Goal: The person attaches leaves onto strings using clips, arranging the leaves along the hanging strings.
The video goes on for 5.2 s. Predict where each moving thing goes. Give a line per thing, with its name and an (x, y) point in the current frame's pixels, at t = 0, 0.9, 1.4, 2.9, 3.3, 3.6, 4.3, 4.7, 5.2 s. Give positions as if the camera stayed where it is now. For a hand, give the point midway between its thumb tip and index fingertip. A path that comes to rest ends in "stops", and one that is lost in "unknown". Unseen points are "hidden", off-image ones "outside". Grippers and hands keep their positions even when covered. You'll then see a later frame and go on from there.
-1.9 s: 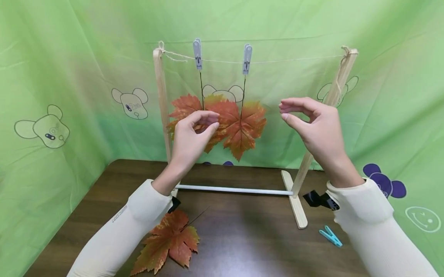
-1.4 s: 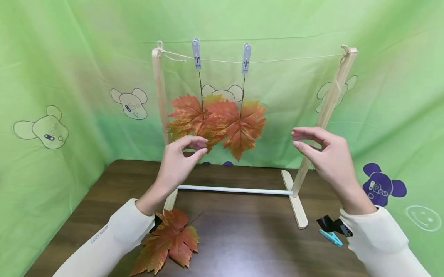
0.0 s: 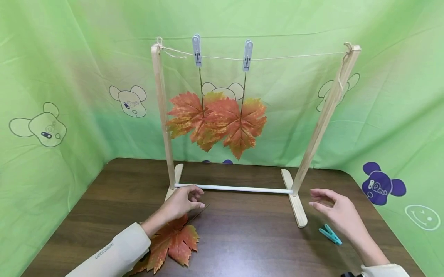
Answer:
orange maple leaf: (171, 239) (171, 239) (171, 239) (172, 239) (173, 240) (175, 241) (185, 241) (193, 239) (207, 235)
turquoise clothespin: (330, 235) (330, 235) (331, 235) (328, 228) (327, 226) (326, 225) (322, 211) (319, 203) (317, 191)
left hand: (216, 199) (215, 210) (214, 209) (211, 212) (212, 211) (215, 212) (226, 208) (233, 201) (248, 195)
right hand: (320, 197) (330, 217) (331, 224) (335, 227) (334, 225) (334, 224) (331, 211) (328, 202) (326, 191)

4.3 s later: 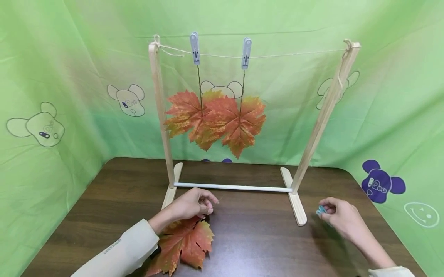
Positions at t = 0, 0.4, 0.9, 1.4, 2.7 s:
orange maple leaf: (185, 241) (193, 238) (207, 234) (222, 227) (268, 185)
turquoise clothespin: (322, 210) (318, 202) (316, 189) (315, 174) (315, 124)
left hand: (226, 207) (232, 200) (247, 194) (262, 188) (297, 139)
right hand: (330, 209) (328, 200) (325, 189) (324, 175) (323, 120)

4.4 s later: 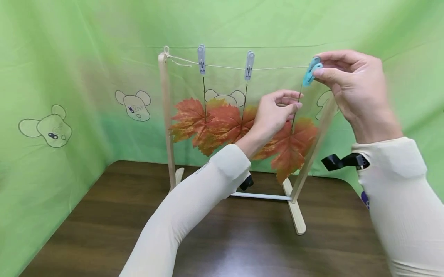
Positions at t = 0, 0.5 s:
turquoise clothespin: (312, 72) (312, 59)
right hand: (330, 63) (328, 50)

